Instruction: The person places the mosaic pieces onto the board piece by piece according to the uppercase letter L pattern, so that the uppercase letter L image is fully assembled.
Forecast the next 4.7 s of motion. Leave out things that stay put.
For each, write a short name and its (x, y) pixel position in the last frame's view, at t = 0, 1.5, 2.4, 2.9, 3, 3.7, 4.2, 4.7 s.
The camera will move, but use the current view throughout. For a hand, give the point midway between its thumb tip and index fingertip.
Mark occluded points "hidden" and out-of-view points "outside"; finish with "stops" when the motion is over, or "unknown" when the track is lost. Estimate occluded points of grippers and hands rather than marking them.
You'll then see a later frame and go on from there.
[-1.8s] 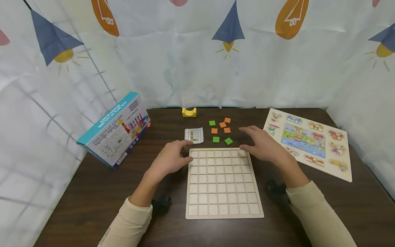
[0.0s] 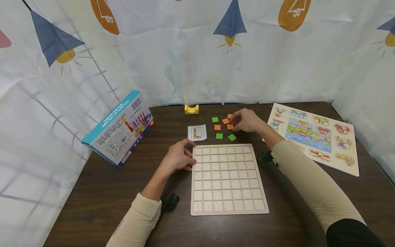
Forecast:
orange square tile: (230, 127) (230, 126) (228, 130) (224, 135) (223, 137) (218, 149) (216, 154) (216, 154)
right hand: (227, 126) (226, 127) (224, 129) (219, 136) (218, 137) (212, 152) (210, 156) (210, 157)

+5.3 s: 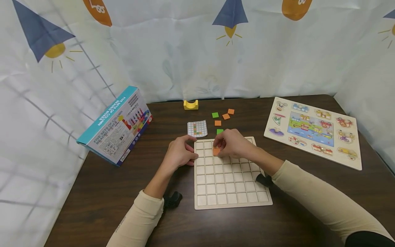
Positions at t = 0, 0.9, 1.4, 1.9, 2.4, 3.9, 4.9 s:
right hand: (211, 154) (218, 140) (224, 130) (230, 132) (229, 133) (229, 131) (227, 140)

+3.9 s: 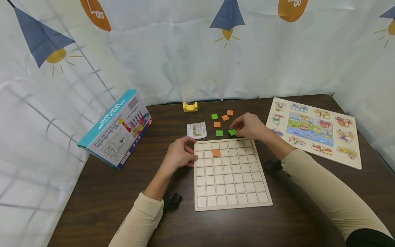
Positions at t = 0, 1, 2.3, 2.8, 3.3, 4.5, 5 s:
green square tile: (232, 132) (230, 140) (222, 155) (219, 160) stops
right hand: (228, 132) (226, 141) (218, 157) (216, 162) (214, 163) (213, 163) (216, 157)

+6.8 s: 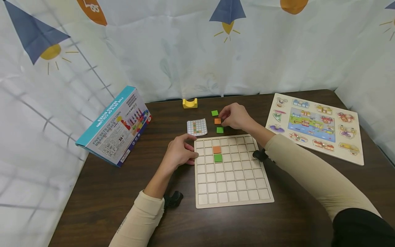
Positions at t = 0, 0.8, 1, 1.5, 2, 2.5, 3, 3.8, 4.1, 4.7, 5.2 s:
orange square tile: (217, 121) (217, 121) (217, 121) (217, 122) (219, 122) (220, 123) (222, 126) (224, 134) (224, 137) (221, 146) (219, 151)
right hand: (216, 121) (212, 121) (212, 122) (212, 121) (214, 122) (216, 123) (218, 126) (219, 135) (219, 139) (216, 148) (215, 154)

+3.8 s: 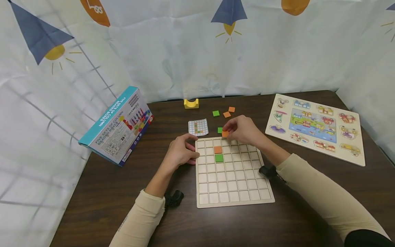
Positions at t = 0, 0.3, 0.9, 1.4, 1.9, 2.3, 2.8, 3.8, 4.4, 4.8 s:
orange square tile: (225, 134) (225, 137) (222, 146) (220, 151) (219, 157) (220, 161) (220, 164) stops
right hand: (221, 135) (220, 139) (217, 148) (216, 154) (216, 160) (216, 164) (216, 167) stops

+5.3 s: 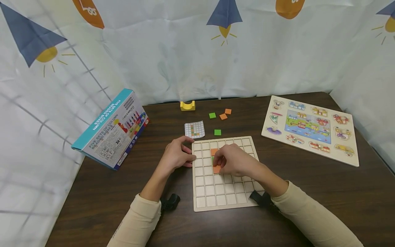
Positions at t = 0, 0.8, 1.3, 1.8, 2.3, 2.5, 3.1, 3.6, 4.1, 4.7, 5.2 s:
right hand: (212, 171) (215, 159) (216, 139) (214, 132) (213, 133) (213, 133) (212, 132) (213, 131) (214, 131) (215, 134) (216, 138)

